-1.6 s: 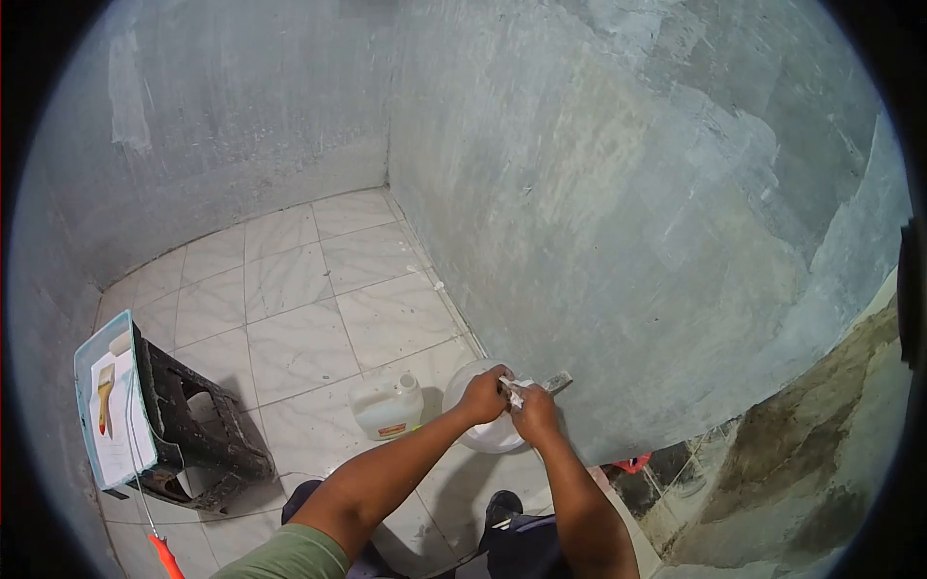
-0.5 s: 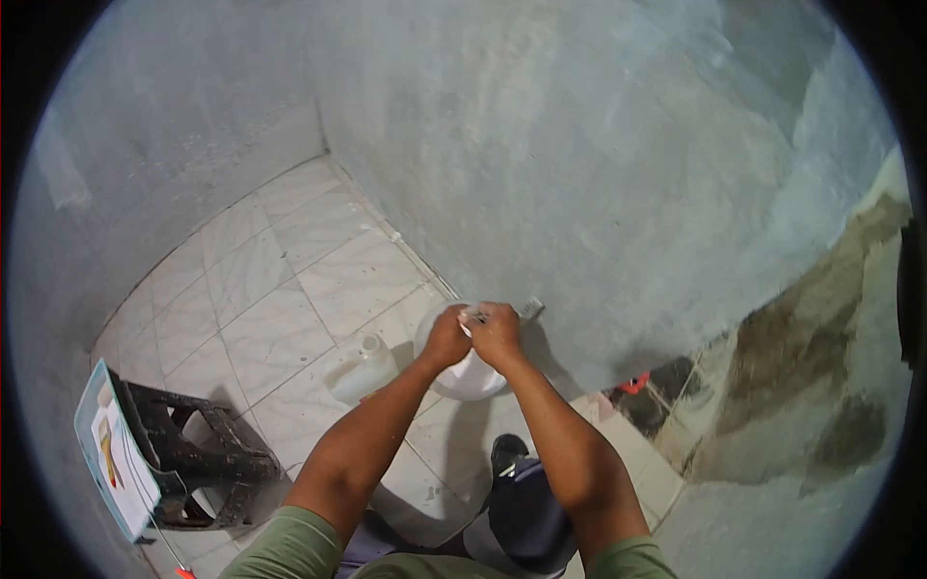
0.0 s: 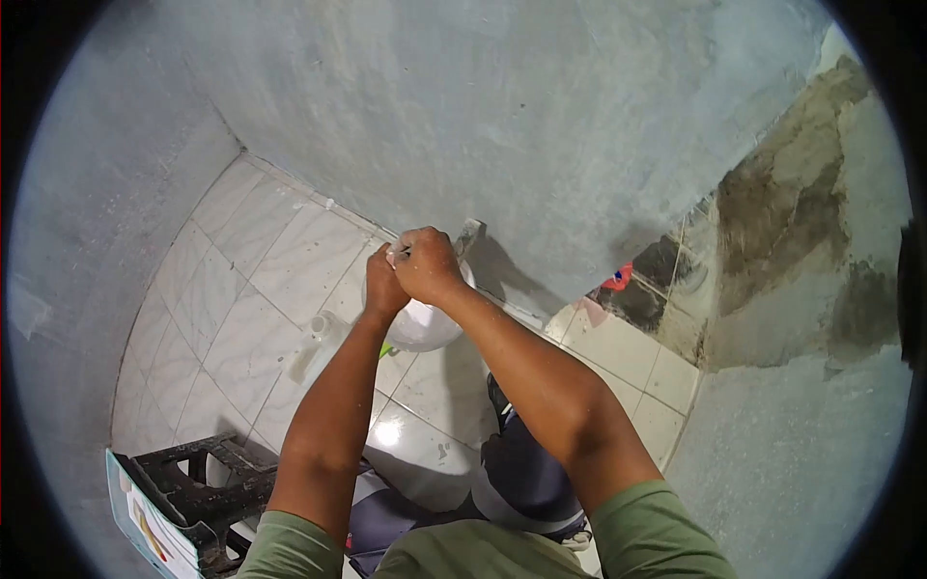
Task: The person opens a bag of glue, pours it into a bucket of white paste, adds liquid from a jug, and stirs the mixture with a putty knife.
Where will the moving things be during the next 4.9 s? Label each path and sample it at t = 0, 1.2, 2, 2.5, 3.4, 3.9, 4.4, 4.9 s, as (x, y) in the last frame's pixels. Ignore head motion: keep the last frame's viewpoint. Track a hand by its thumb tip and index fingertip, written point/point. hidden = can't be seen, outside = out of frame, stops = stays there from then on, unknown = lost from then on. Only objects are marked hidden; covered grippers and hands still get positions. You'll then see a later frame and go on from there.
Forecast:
left hand: (419, 261)/(408, 255) (415, 261)/(405, 254) (416, 265)/(410, 266) (407, 258)/(401, 239) (393, 274)/(383, 277) (398, 272)/(391, 274) stops

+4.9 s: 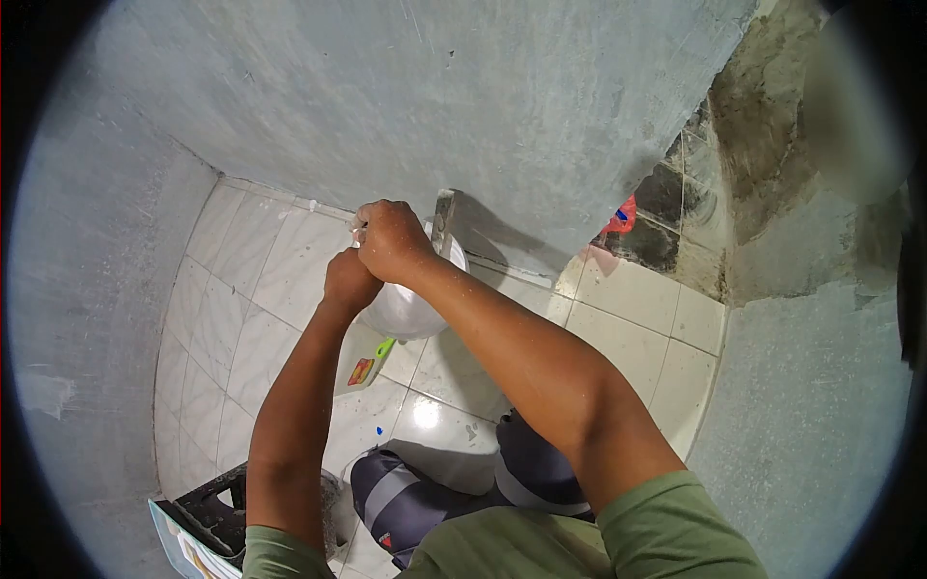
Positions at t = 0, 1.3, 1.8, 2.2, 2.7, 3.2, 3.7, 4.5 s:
small clear plastic bag of white glue: (356, 236) (369, 307) (379, 277) (373, 285) (374, 279) (366, 289) (373, 290) (385, 292)
left hand: (379, 265)/(373, 265) (363, 316)/(357, 301) (369, 313)/(366, 304) (362, 304)/(355, 295) (348, 308)/(348, 304) (341, 316)/(343, 312) (357, 322)/(357, 319) (383, 333)/(375, 323)
right hand: (360, 237)/(362, 236) (370, 323)/(367, 320) (379, 308)/(373, 305) (375, 299)/(364, 301) (359, 302)/(344, 303) (349, 310)/(333, 318) (356, 299)/(333, 311) (379, 295)/(377, 302)

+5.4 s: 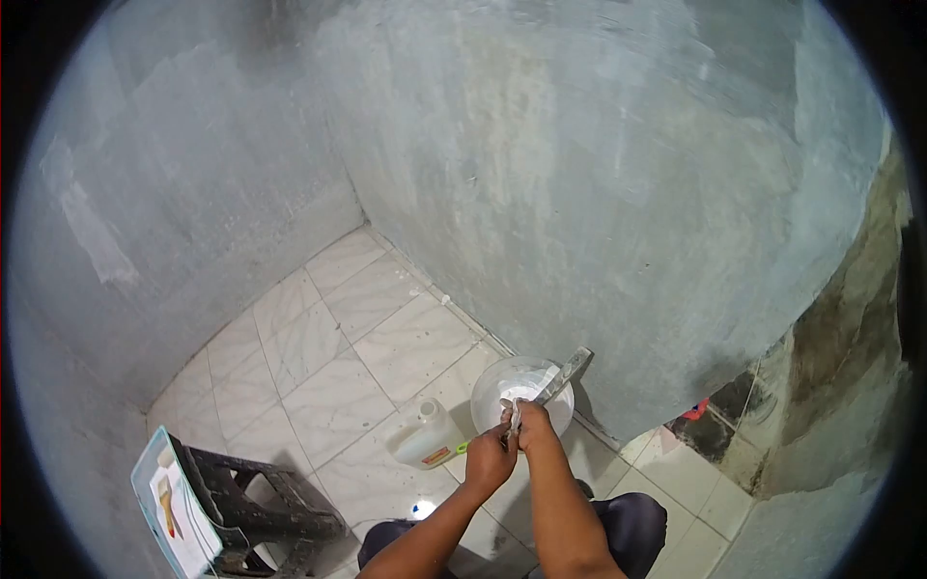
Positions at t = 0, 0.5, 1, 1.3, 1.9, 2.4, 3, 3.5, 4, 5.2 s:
small clear plastic bag of white glue: (513, 415) (553, 421) (537, 388) (523, 386) (533, 389) (528, 383) (520, 387) (523, 383) (517, 384) (535, 404)
left hand: (515, 435)/(509, 427) (473, 523)/(473, 520) (468, 540)/(469, 534) (469, 541)/(474, 536) (468, 541)/(473, 540) (470, 541)/(474, 538) (470, 542)/(476, 537) (472, 541)/(477, 537) (475, 541)/(478, 536) (465, 547)/(465, 544)
right hand: (519, 396)/(507, 402) (539, 419)/(547, 422) (537, 399)/(543, 399) (524, 399)/(533, 398) (525, 390)/(539, 390) (523, 385)/(528, 382) (516, 395)/(519, 385) (518, 382)/(524, 378) (512, 383)/(517, 382) (534, 417)/(539, 411)

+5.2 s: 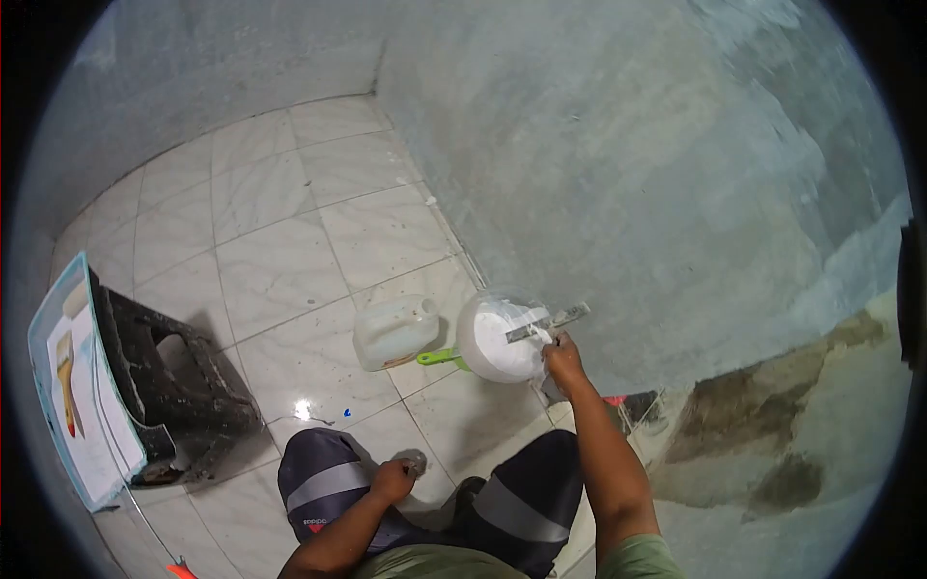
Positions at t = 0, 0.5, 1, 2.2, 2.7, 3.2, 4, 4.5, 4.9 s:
small clear plastic bag of white glue: (545, 337) (607, 435) (619, 417) hidden hidden hidden hidden hidden hidden
translucent plastic jug with label: (397, 331) (397, 331) (397, 331) (397, 342) (382, 361) (403, 388) (429, 394) stops
left hand: (415, 470)/(411, 466) (423, 462)/(417, 463) (409, 438)/(403, 436) (411, 341)/(392, 327) (399, 358)/(381, 350) (491, 373)/(468, 355) (545, 345)/(533, 333) stops
right hand: (542, 350)/(544, 346) (613, 427)/(614, 430) (628, 420)/(629, 419) (572, 413)/(578, 411) (442, 412)/(447, 411) (446, 374)/(421, 381) (450, 386)/(419, 393) stops

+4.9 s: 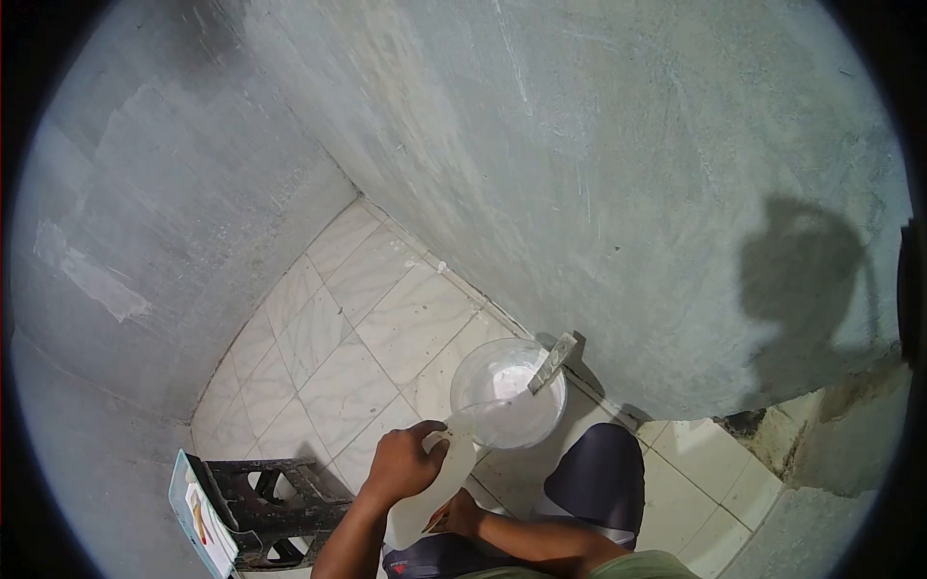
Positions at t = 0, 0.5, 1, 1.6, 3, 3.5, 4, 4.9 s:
translucent plastic jug with label: (432, 485) (433, 487) (430, 486) (442, 499) (744, 434) hidden hidden hidden
left hand: (444, 444)/(440, 431) (447, 444)/(442, 430) (438, 453)/(433, 440) (426, 515)/(406, 504) (398, 497)/(397, 499) (383, 504)/(380, 504) (426, 486)/(423, 486) (449, 470)/(443, 463)
right hand: (444, 480)/(420, 491) (443, 483)/(420, 493) (445, 479)/(421, 489) (502, 479)/(498, 478) (785, 383)/(782, 390) (769, 351)/(771, 353) (781, 357)/(786, 354) (561, 409)/(573, 389)

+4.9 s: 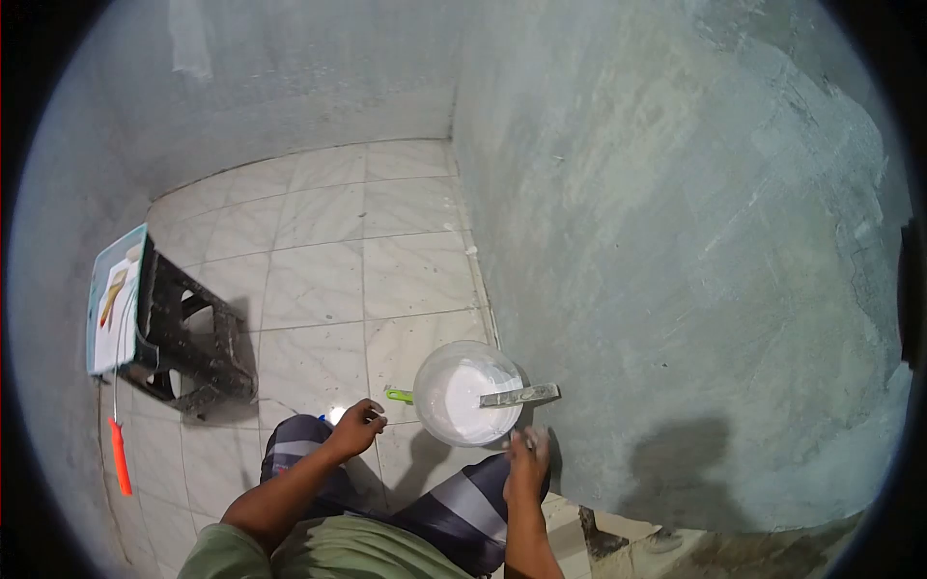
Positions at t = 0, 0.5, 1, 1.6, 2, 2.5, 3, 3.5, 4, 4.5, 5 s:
flat gray stirring stick (putty knife): (520, 395) (497, 393) (480, 402) (487, 405) (479, 404) (482, 388) (474, 402) (481, 387) (494, 398) (466, 398) (487, 384)
left hand: (385, 421)/(380, 411) (410, 389)/(401, 383) (422, 390)/(414, 381) (419, 393)/(414, 381) (419, 396)/(412, 384) (422, 401)/(413, 382) (420, 401)/(411, 384) stops
right hand: (518, 436)/(533, 427) (493, 390)/(502, 390) (474, 398)/(481, 399) (475, 401)/(484, 401) (469, 399)/(476, 399) (470, 384)/(478, 387) (462, 398)/(473, 399) (467, 385)/(475, 385) (482, 401)/(494, 396) (459, 394)/(472, 386) (472, 389)/(482, 386)

